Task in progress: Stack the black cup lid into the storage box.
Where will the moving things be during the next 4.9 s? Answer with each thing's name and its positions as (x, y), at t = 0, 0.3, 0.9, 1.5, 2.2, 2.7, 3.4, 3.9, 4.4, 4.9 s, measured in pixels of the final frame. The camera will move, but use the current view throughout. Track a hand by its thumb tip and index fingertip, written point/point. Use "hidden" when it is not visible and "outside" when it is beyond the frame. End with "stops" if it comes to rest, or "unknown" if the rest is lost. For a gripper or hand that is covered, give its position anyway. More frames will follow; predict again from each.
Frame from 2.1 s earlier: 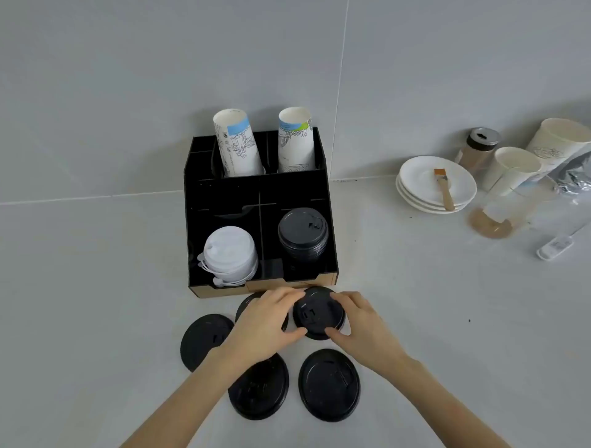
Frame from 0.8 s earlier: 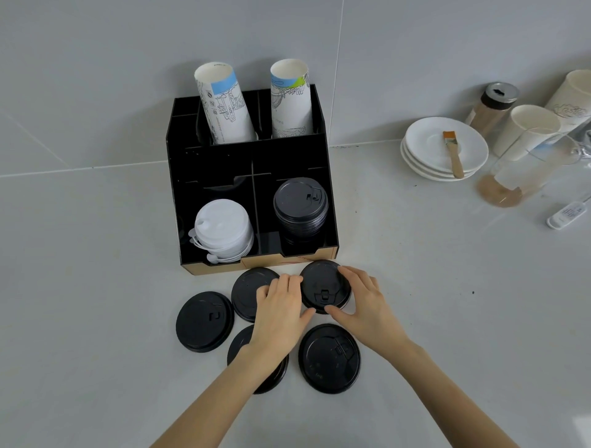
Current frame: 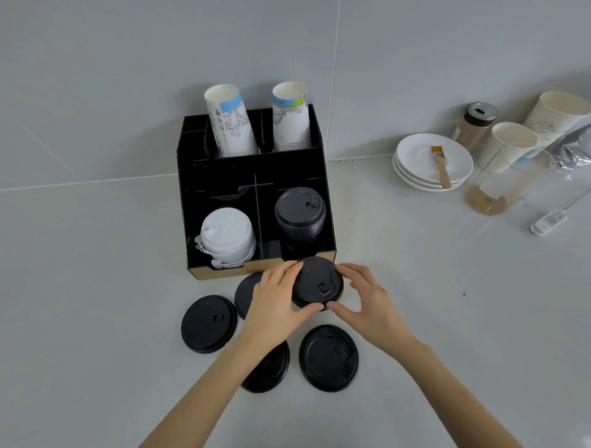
black cup lid: (317, 283) (315, 265) (303, 208) (298, 206) (300, 206) (300, 206) (300, 206) (300, 206) (300, 206) hidden
black cup lid: (329, 357) (329, 357) (329, 357) (329, 357) (329, 357) (329, 357) (328, 358) (319, 320) (309, 262) (304, 207)
left hand: (324, 299)/(305, 254) (314, 283)/(297, 240) (306, 226)/(282, 198) (305, 224)/(279, 205) (295, 254)/(280, 226) (322, 349)/(312, 311) (330, 394)/(315, 327) (316, 340)/(305, 290) (301, 278)/(291, 236) (292, 218)/(286, 190)
right hand: (325, 299)/(332, 261) (328, 283)/(332, 245) (317, 223)/(318, 189) (311, 219)/(311, 187) (325, 235)/(325, 203) (331, 336)/(327, 293) (334, 377)/(327, 323) (329, 340)/(327, 290) (322, 277)/(321, 235) (315, 219)/(316, 186)

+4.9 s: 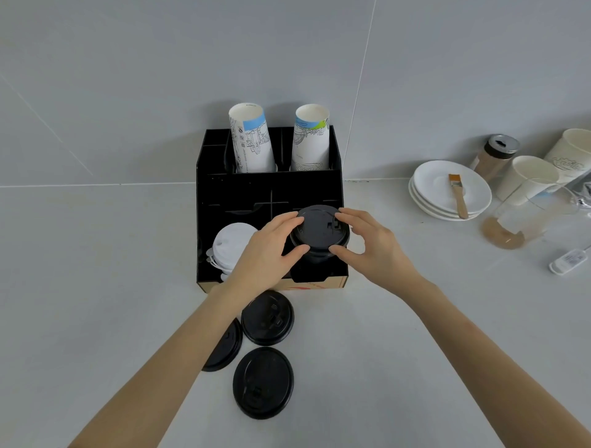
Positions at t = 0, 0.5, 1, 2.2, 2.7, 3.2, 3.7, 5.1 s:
black cup lid: (268, 317) (268, 317) (268, 317) (266, 318) (267, 318) (278, 315) (299, 287) (314, 224)
left hand: (307, 242)/(303, 212) (303, 240)/(298, 211) (302, 241)/(298, 210) (251, 326)/(250, 291) (256, 328)/(253, 293) (271, 326)/(261, 289) (291, 298)/(280, 260) (313, 238)/(296, 211)
right hand: (331, 245)/(334, 211) (322, 239)/(327, 210) (324, 242)/(329, 212) (279, 332)/(280, 299) (279, 330)/(278, 300) (292, 328)/(290, 295) (313, 300)/(313, 265) (320, 242)/(325, 208)

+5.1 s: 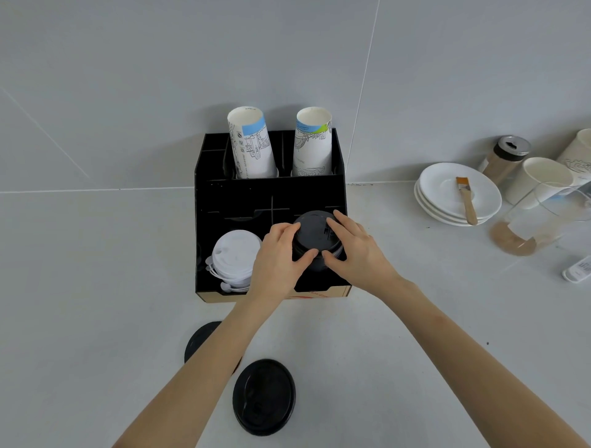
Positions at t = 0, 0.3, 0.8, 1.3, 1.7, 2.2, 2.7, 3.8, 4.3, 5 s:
black cup lid: (264, 397) (264, 397) (264, 397) (264, 397) (263, 396) (284, 376) (294, 366) (296, 345) (311, 272) (320, 230)
left hand: (315, 246)/(298, 218) (307, 253)/(292, 223) (268, 308)/(259, 275) (255, 377)/(247, 334) (256, 396)/(252, 352) (273, 398)/(268, 351) (289, 383)/(281, 331) (296, 362)/(287, 315) (308, 291)/(291, 249) (319, 245)/(303, 214)
right hand: (322, 250)/(328, 215) (322, 253)/(325, 219) (298, 310)/(297, 273) (275, 403)/(276, 349) (270, 422)/(268, 365) (312, 382)/(305, 348) (315, 372)/(307, 342) (308, 363)/(308, 319) (324, 289)/(323, 251) (329, 244)/(332, 212)

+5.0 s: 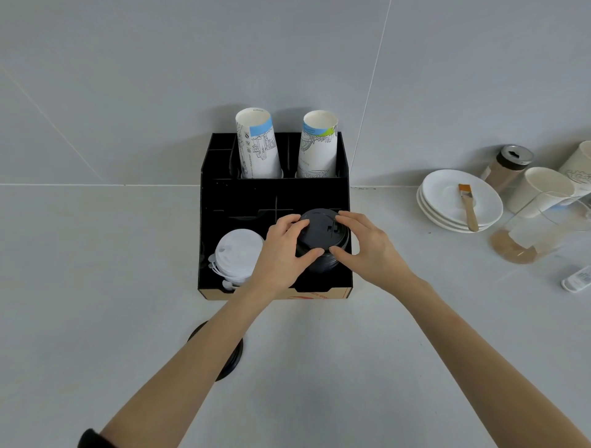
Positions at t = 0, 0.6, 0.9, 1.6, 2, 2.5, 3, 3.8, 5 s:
black cup lid: (215, 351) (215, 351) (215, 351) (215, 351) (212, 350) (217, 349) (253, 314) (312, 235) (320, 232)
left hand: (321, 246)/(307, 214) (320, 250)/(305, 217) (305, 251)/(292, 216) (211, 323)/(203, 289) (210, 363)/(197, 319) (217, 369)/(203, 324) (249, 331)/(236, 285) (305, 249)/(295, 213) (314, 246)/(305, 215)
right hand: (331, 245)/(336, 213) (330, 248)/(335, 217) (322, 250)/(324, 217) (236, 326)/(231, 289) (223, 363)/(222, 316) (226, 362)/(224, 316) (264, 330)/(267, 283) (324, 251)/(329, 213) (329, 249)/(336, 215)

